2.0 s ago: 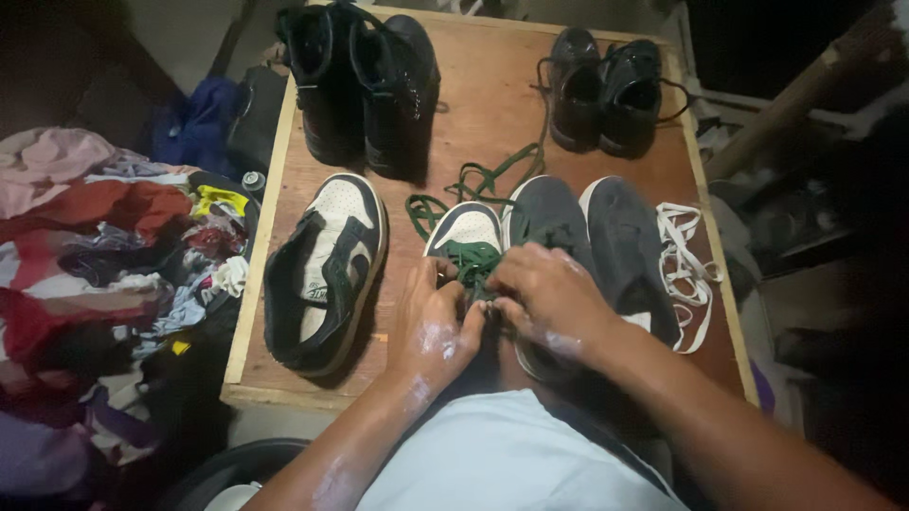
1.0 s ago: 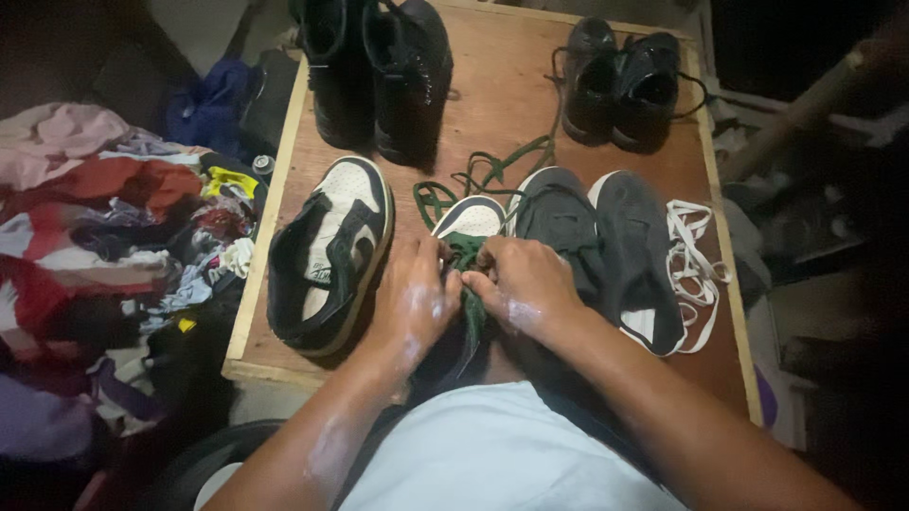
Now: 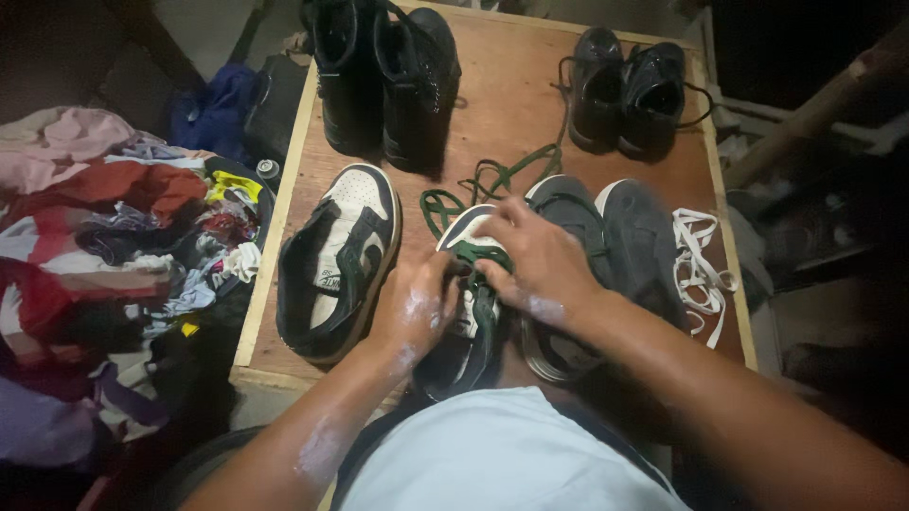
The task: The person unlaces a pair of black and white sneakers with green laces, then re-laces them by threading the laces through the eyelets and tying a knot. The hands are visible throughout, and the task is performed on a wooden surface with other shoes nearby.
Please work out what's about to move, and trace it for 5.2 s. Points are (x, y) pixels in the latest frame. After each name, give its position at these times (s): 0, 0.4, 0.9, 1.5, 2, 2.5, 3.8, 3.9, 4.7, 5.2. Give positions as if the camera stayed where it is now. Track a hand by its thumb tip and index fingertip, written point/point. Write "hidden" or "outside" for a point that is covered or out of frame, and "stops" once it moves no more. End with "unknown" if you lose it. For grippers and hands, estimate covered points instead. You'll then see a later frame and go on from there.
black and white sneaker: (466, 301) (464, 302) (456, 306) stops
green shoelace: (480, 258) (471, 269) (459, 272) (457, 279) (471, 282) (457, 274) (451, 283) (454, 284) (468, 277) (469, 278)
left hand: (452, 281)/(451, 263) (459, 297)/(450, 278) (444, 292)/(433, 279) (433, 293)/(427, 287) (441, 303)/(448, 286) (472, 305)/(452, 295) (466, 332)/(445, 325) (470, 328)/(448, 325) (467, 325)/(447, 325) (454, 326)/(448, 317)
right hand: (482, 271)/(483, 243) (474, 282)/(469, 273) (470, 268)/(466, 281) (465, 280)/(473, 271) (495, 303)/(502, 285) (511, 248)/(522, 227) (490, 315)/(480, 291) (485, 321)/(479, 303) (522, 284)/(522, 282) (514, 284)/(493, 262)

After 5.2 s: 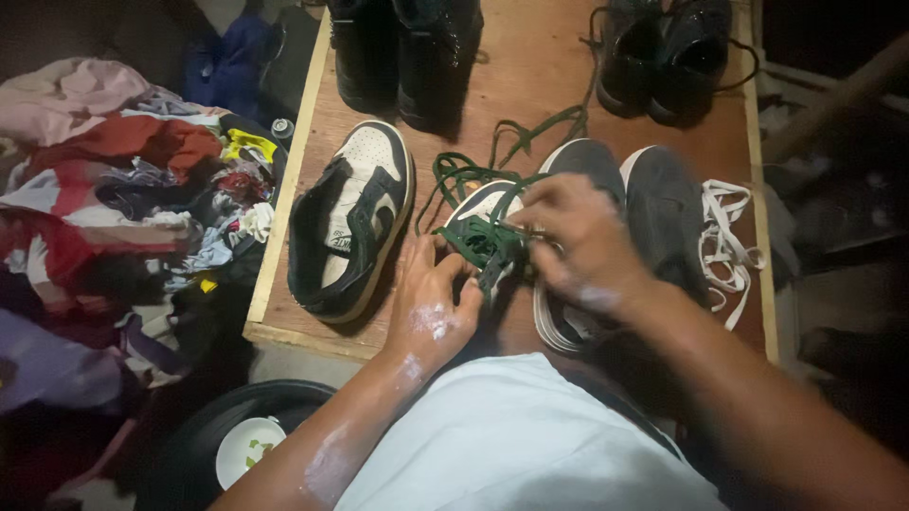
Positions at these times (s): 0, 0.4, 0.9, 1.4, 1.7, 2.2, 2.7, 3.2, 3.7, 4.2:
green shoelace: (490, 238) (465, 240) (477, 228) (474, 237) (479, 236) (478, 224) (482, 223) (485, 225) (477, 232) (493, 230)
left hand: (473, 286)/(467, 276) (455, 293)/(463, 266) (444, 286)/(457, 265) (444, 283)/(463, 248) (451, 287)/(478, 249) (456, 282)/(471, 242) (454, 283)/(471, 253) (456, 287)/(469, 255) stops
right hand: (537, 246)/(516, 222) (464, 247)/(455, 228) (494, 193)/(495, 193) (473, 239)/(451, 222) (486, 217)/(478, 206) (497, 207)/(481, 191) (505, 196)/(488, 189) (510, 197)/(491, 174) (490, 240)/(449, 220) (523, 156)/(520, 156)

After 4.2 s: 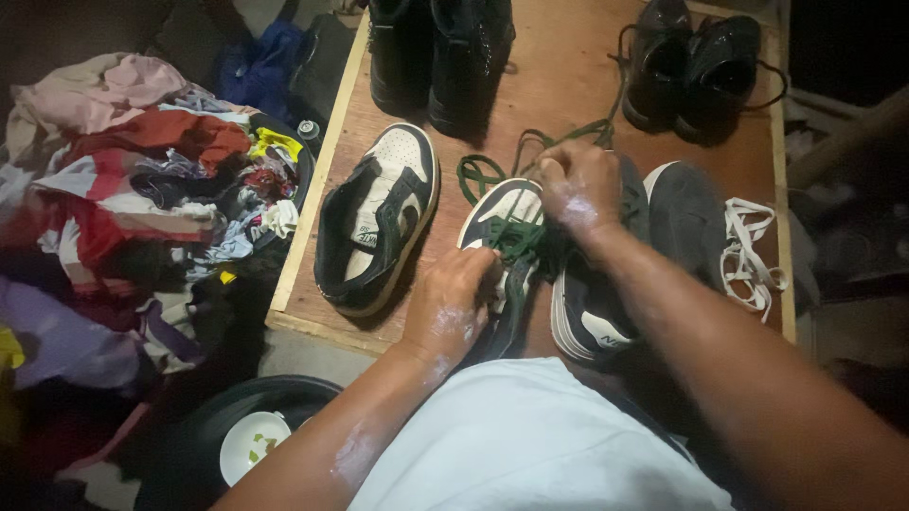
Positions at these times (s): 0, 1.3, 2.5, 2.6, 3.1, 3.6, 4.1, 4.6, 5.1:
green shoelace: (514, 236) (503, 237) (510, 245) (507, 251) (513, 240) (502, 233) (513, 227) (512, 228) (522, 267)
left hand: (478, 293)/(493, 256) (478, 283)/(482, 271) (481, 288)/(484, 270) (481, 288)/(485, 269) (476, 281)/(479, 261) (474, 275)/(480, 240) (471, 269)/(487, 246) (490, 264)/(500, 237) (481, 264)/(490, 239)
right hand: (549, 165)/(545, 164) (509, 200)/(494, 188) (524, 220)/(496, 204) (511, 245)/(487, 232) (546, 176)/(530, 157) (502, 248)/(494, 222) (528, 196)/(525, 193) (536, 261)/(534, 227) (545, 380)/(552, 365)

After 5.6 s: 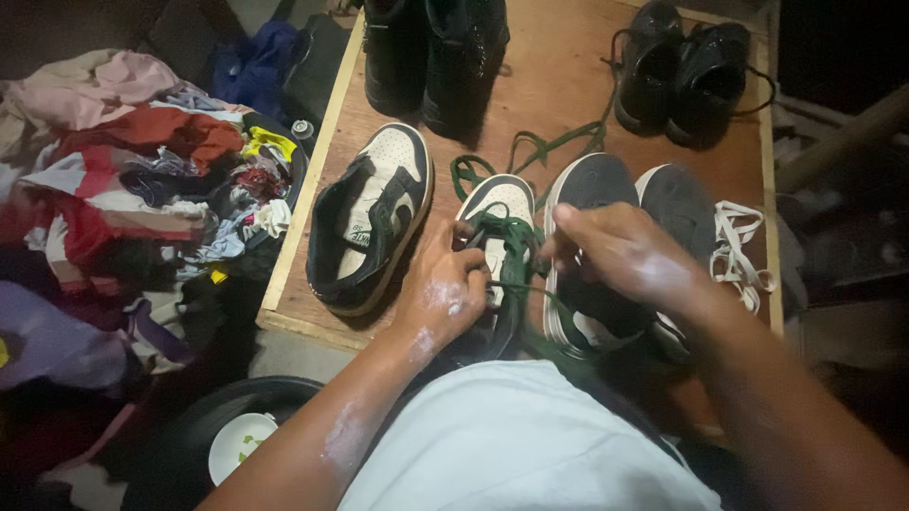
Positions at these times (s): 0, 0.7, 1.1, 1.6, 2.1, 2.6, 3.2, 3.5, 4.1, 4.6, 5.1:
green shoelace: (523, 270) (514, 258) (517, 255) (520, 255) (516, 256) (525, 254) (521, 257) (512, 249) (526, 255) (503, 280) (514, 245)
left hand: (475, 270)/(482, 270) (499, 271)/(483, 265) (502, 277)/(486, 271) (500, 279)/(484, 274) (502, 274)/(494, 271) (500, 279)/(484, 281) (503, 281)/(487, 282) (500, 281)/(488, 274) (487, 269)/(482, 253) (473, 273)/(479, 246) (475, 265)/(480, 263)
right hand: (562, 222)/(557, 260) (537, 229)/(529, 237) (535, 249)/(543, 234) (580, 221)/(588, 211) (534, 264)/(530, 240) (650, 168)/(661, 159) (555, 240)/(562, 228) (634, 196)/(640, 188) (556, 240)/(569, 233) (502, 262)/(479, 242) (539, 192)/(529, 174)

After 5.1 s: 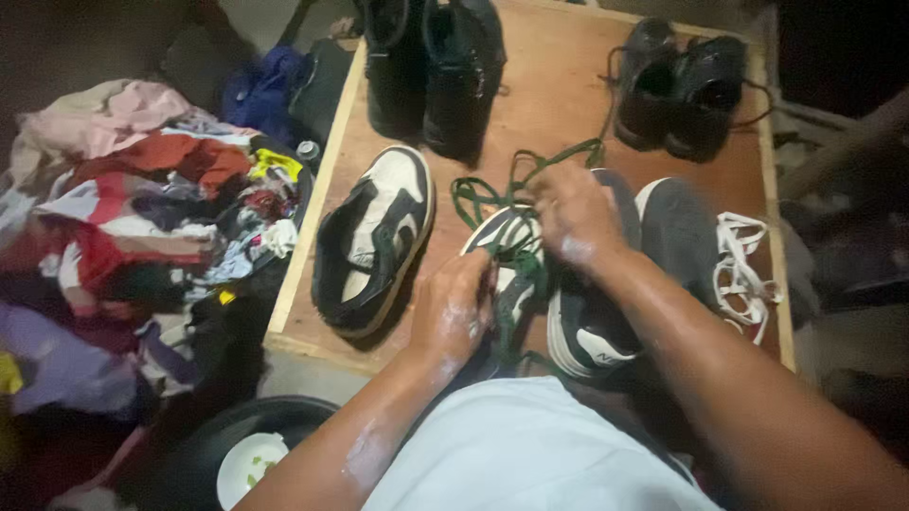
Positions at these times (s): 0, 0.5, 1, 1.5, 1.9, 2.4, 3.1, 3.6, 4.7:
green shoelace: (518, 260) (506, 277) (506, 263) (511, 256) (531, 262) (515, 269) (493, 265) (545, 217) (527, 261)
left hand: (479, 282)/(484, 280) (482, 290)/(485, 272) (483, 294)/(483, 275) (482, 291)/(486, 278) (476, 294)/(481, 278) (488, 286)/(479, 265) (484, 266)/(474, 256) (483, 263)/(472, 246) (491, 281)/(492, 256)
right hand: (542, 207)/(532, 190) (523, 263)/(501, 239) (522, 239)/(491, 215) (524, 226)/(518, 216) (624, 156)/(620, 158) (551, 274)/(555, 272) (497, 269)/(503, 257) (670, 92)/(671, 108) (508, 280)/(516, 268)

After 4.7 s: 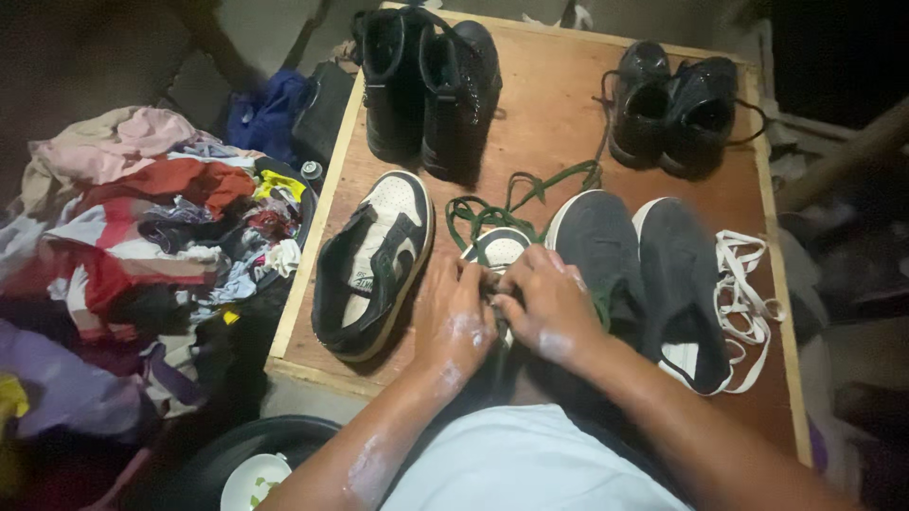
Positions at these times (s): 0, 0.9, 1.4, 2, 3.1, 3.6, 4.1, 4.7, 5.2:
black and white sneaker: (487, 315) (478, 322) (475, 325) (465, 327) (472, 324) stops
green shoelace: (518, 281) (490, 285) (497, 288) (500, 298) (504, 295) (521, 290) (516, 293) (510, 270) (502, 284)
left hand: (483, 302)/(483, 277) (459, 283)/(448, 273) (518, 337)/(503, 327) (503, 339)/(490, 333) (510, 324)/(493, 318) (506, 324)/(491, 322) (514, 329)/(498, 323) (501, 331)/(493, 303) (510, 313)/(495, 320)
right hand: (500, 300)/(508, 288) (509, 291)/(513, 304) (515, 299)/(518, 296) (521, 278)/(527, 279) (538, 318)/(528, 305) (673, 251)/(668, 208) (552, 310)/(550, 301) (506, 274)/(476, 295) (517, 320)/(525, 315)

